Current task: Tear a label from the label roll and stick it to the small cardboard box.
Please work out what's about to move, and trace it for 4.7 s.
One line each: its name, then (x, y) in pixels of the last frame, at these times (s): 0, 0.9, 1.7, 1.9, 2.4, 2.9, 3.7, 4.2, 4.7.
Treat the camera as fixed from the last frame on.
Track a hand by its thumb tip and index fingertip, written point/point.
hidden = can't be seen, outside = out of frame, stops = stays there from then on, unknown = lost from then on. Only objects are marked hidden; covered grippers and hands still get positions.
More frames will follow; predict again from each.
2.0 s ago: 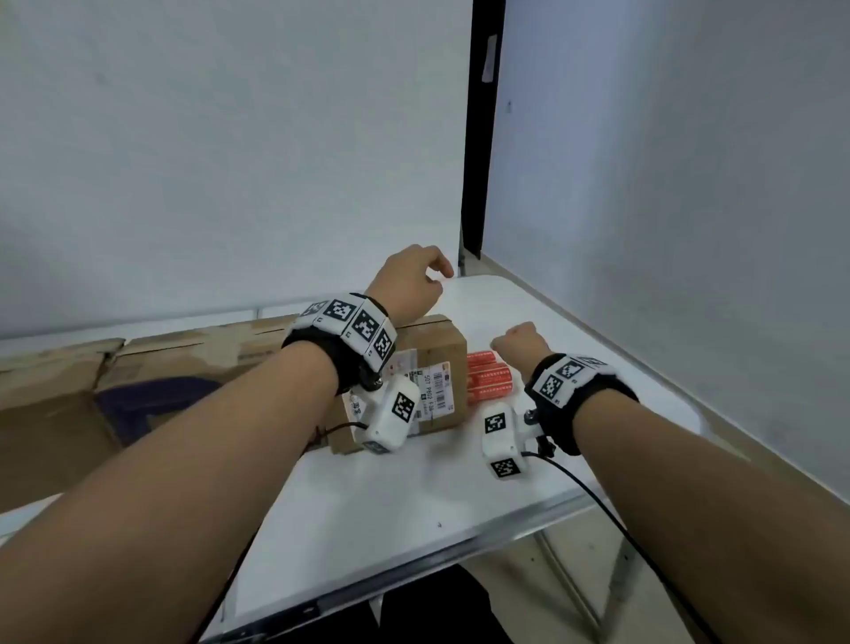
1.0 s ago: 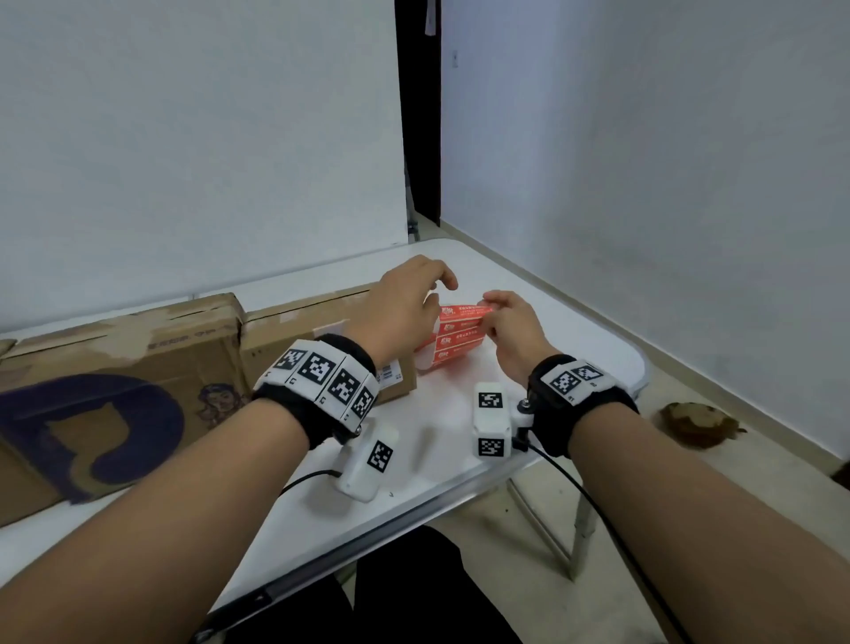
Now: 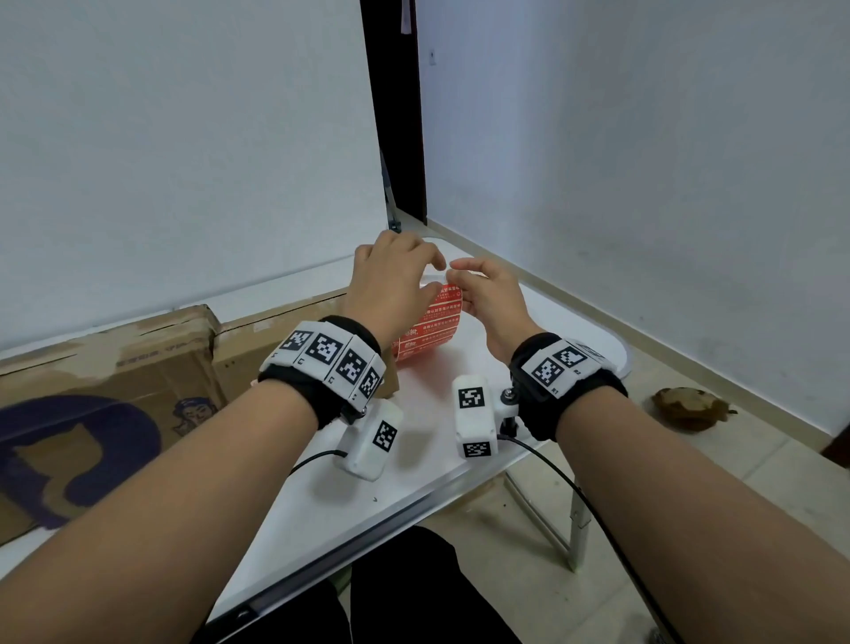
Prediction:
red label roll: (432, 323) (432, 328) (433, 335) (407, 345) stops
red label: hidden hidden (424, 276) (393, 250) (342, 237) (315, 251) (286, 263) (301, 295) (297, 297)
left hand: (440, 277)/(443, 260) (446, 285)/(450, 284) (434, 267)/(435, 260) (393, 245)/(404, 227) (331, 234)/(339, 216) (300, 249)/(313, 229) (263, 319)/(279, 317) (292, 324)/(275, 312) (304, 327)/(296, 319)
right hand: (450, 276)/(451, 267) (452, 285)/(444, 277) (466, 297)/(462, 284) (464, 288)/(455, 270) (359, 225)/(357, 232) (325, 237)/(324, 243) (297, 250)/(298, 263) (307, 278)/(310, 291) (304, 281)/(312, 294)

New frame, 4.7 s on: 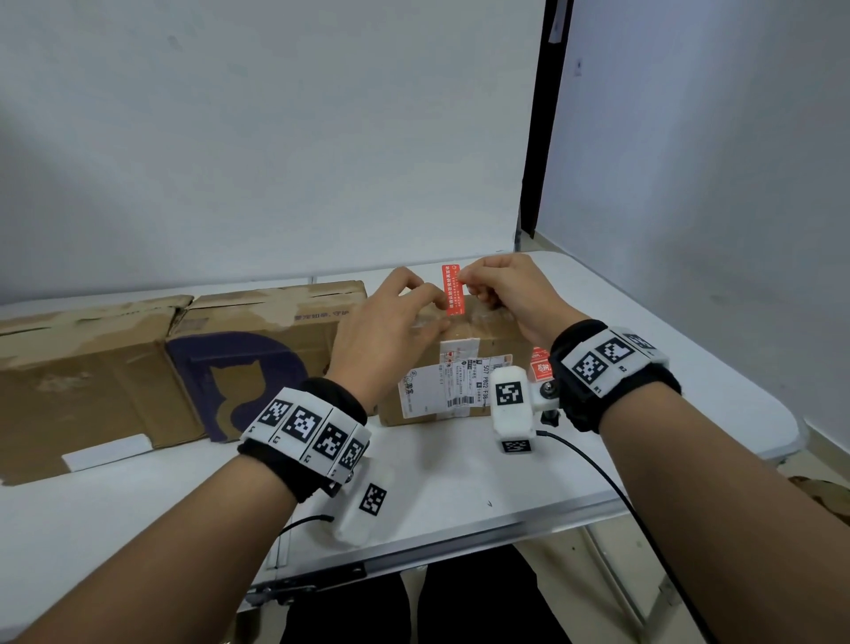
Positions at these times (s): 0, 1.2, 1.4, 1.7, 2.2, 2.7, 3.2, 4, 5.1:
red label: (453, 289) (451, 304) (450, 306) stops
left hand: (455, 320)/(446, 310) (449, 327)/(454, 323) (449, 328)/(452, 323) (446, 331)/(451, 325) (443, 334)/(447, 328) (444, 330)/(449, 324) (427, 305)/(444, 300) (433, 307)/(439, 307) (445, 348)/(426, 316)
right hand: (458, 275)/(465, 289) (451, 301)/(455, 296) (451, 305)/(454, 298) (449, 307)/(452, 301) (447, 303)/(459, 276) (443, 301)/(455, 286) (466, 288)/(457, 288) (477, 292)/(458, 293) (483, 322)/(454, 325)

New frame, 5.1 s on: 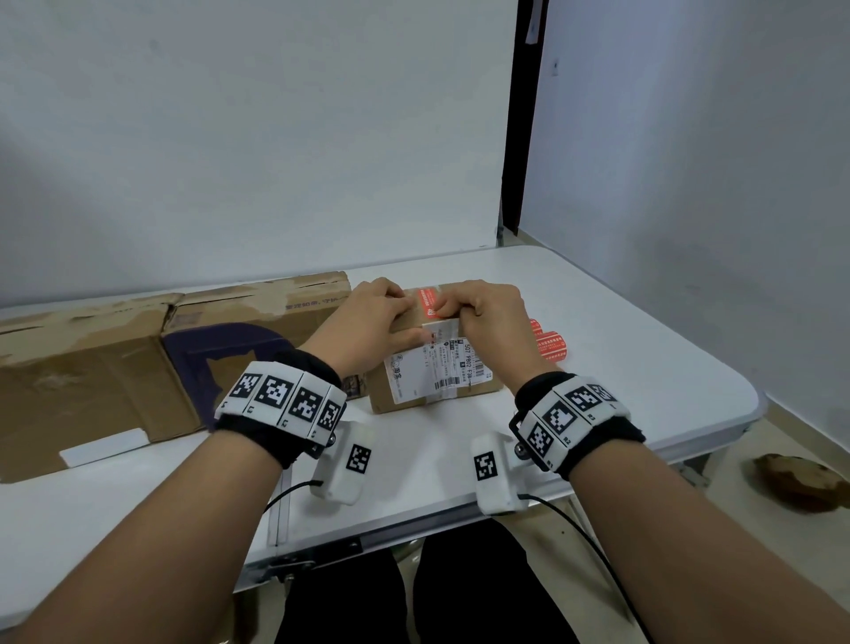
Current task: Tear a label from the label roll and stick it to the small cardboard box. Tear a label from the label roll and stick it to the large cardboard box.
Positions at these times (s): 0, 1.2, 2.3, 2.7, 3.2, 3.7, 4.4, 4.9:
red label roll: (547, 343) (547, 343) (547, 343) (547, 343) (582, 324) (594, 321) (578, 325) (563, 330)
left hand: (431, 334)/(412, 306) (423, 334)/(436, 320) (464, 261)/(468, 267) (500, 250)/(511, 256) (537, 288)/(534, 279) (567, 294)/(562, 282) (568, 293)/(570, 287) (561, 301)/(563, 301)
right hand: (467, 309)/(439, 314) (477, 307)/(458, 316) (568, 298)/(561, 292) (547, 328)/(547, 321) (563, 326)/(553, 292) (572, 284)/(566, 280) (579, 295)/(570, 282) (571, 301)/(562, 288)

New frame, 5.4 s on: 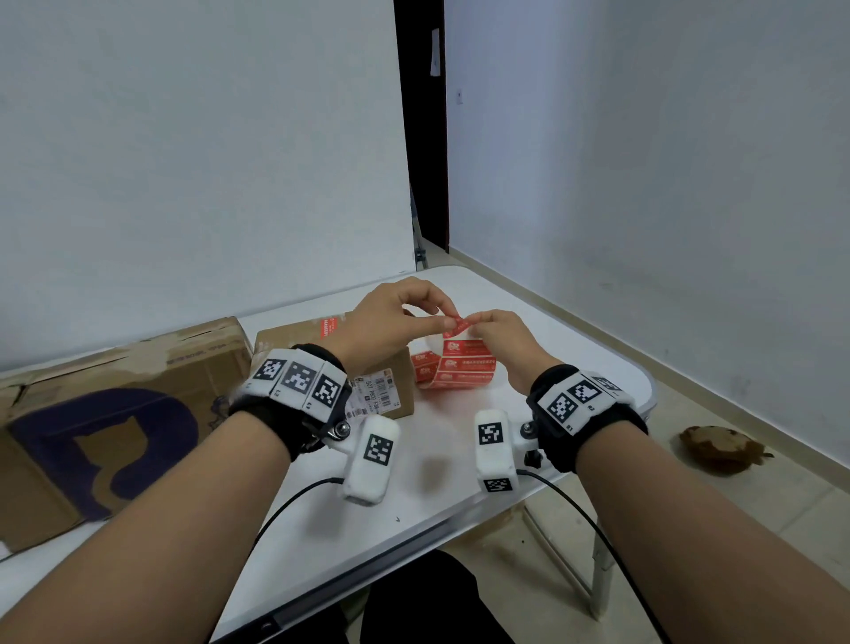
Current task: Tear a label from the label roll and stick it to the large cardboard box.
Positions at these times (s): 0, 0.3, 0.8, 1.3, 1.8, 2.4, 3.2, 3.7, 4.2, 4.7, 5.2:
red label: (457, 325) (408, 292) (328, 278) (259, 290) (227, 282) (118, 327) (108, 340) (114, 354) (116, 362) (126, 367) (135, 364)
left hand: (459, 322)/(455, 318) (410, 280)/(413, 274) (324, 262)/(330, 254) (262, 268)/(269, 260) (121, 340)/(138, 336) (120, 366)/(135, 361) (131, 367)/(130, 363) (131, 373)/(132, 370) (118, 380)/(137, 371) (111, 382)/(137, 375) (115, 374)/(137, 364)
right hand: (474, 329)/(461, 322) (465, 315)/(455, 303) (351, 270)/(350, 274) (285, 281)/(286, 286) (252, 283)/(251, 293) (150, 322)/(151, 332) (152, 338)/(151, 345) (155, 352)/(159, 351) (152, 359)/(163, 356) (156, 358)/(171, 334) (173, 334)/(182, 334)

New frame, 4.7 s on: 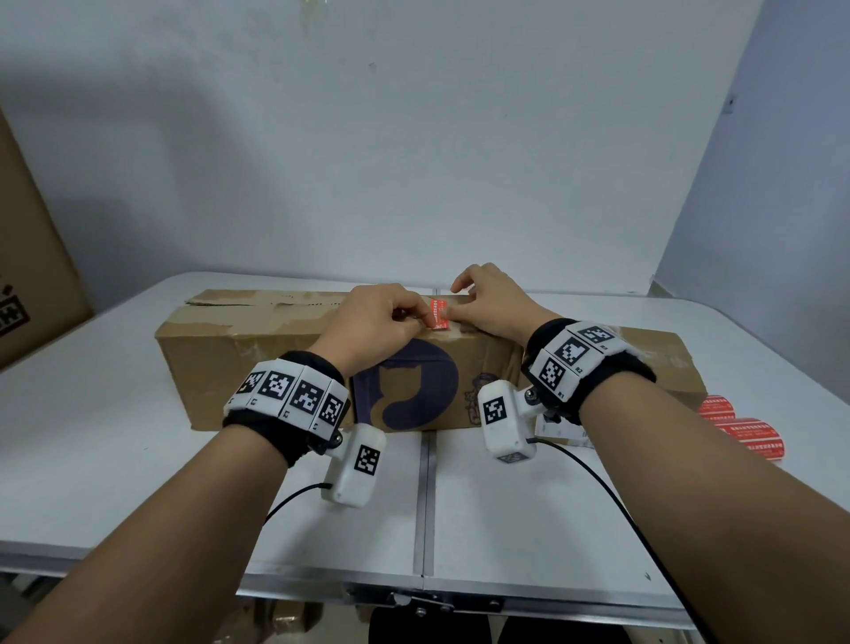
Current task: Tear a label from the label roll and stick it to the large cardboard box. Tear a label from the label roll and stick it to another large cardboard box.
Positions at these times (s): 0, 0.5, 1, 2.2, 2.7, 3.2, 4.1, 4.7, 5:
left hand: (419, 321)/(437, 322) (422, 315)/(434, 311) (426, 308)/(441, 299) (420, 314)/(429, 312) (419, 318)/(440, 313) (430, 339)/(441, 319) (412, 287)/(423, 285) (640, 281)/(665, 289) (705, 302)/(730, 315)
right hand: (440, 310)/(452, 293) (453, 293)/(456, 294) (460, 294)/(456, 295) (463, 321)/(437, 324) (475, 327)/(447, 334) (474, 327)/(450, 335) (497, 309)/(461, 297) (769, 351)/(745, 331) (758, 390)/(776, 411)

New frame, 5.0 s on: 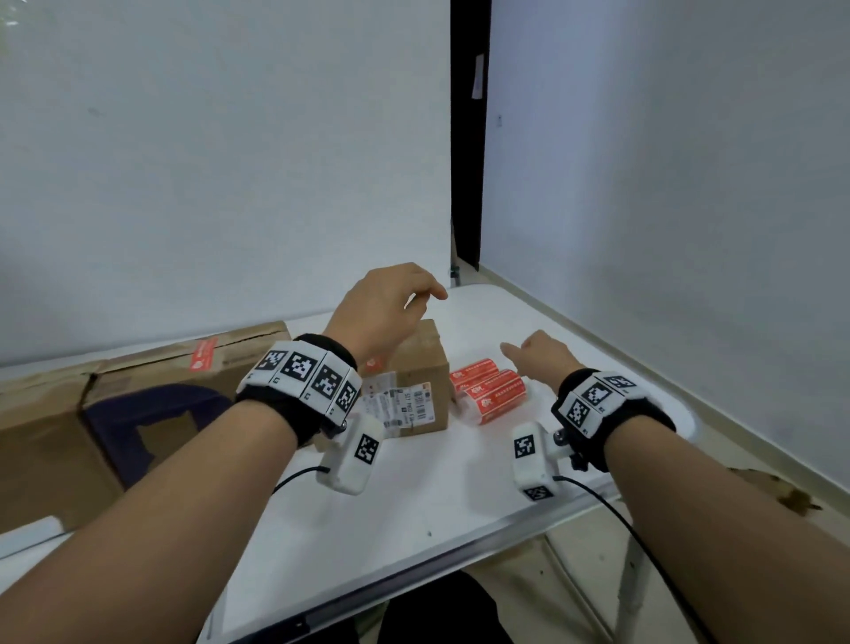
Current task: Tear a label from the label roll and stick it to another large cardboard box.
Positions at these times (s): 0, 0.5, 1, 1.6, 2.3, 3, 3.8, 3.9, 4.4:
red label roll: (487, 392) (478, 390) (482, 394) (493, 393) (501, 390) (488, 388) (487, 378) (488, 386) (462, 370)
red label: hidden hidden hidden hidden hidden hidden (477, 327) (464, 318) (373, 285)
left hand: (422, 292)/(444, 297) (460, 315)/(482, 316) (467, 337)/(488, 333) (507, 364)/(504, 358) (507, 360)/(517, 359) (505, 369)/(507, 364) (473, 324)/(477, 317) (465, 312)/(468, 304) (357, 282)/(371, 264)
right hand: (501, 347)/(522, 359) (509, 377)/(498, 359) (500, 387)/(483, 366) (509, 360)/(501, 349) (518, 350)/(507, 345) (506, 361)/(503, 352) (500, 336)/(505, 328) (508, 341)/(510, 334) (396, 278)/(396, 279)

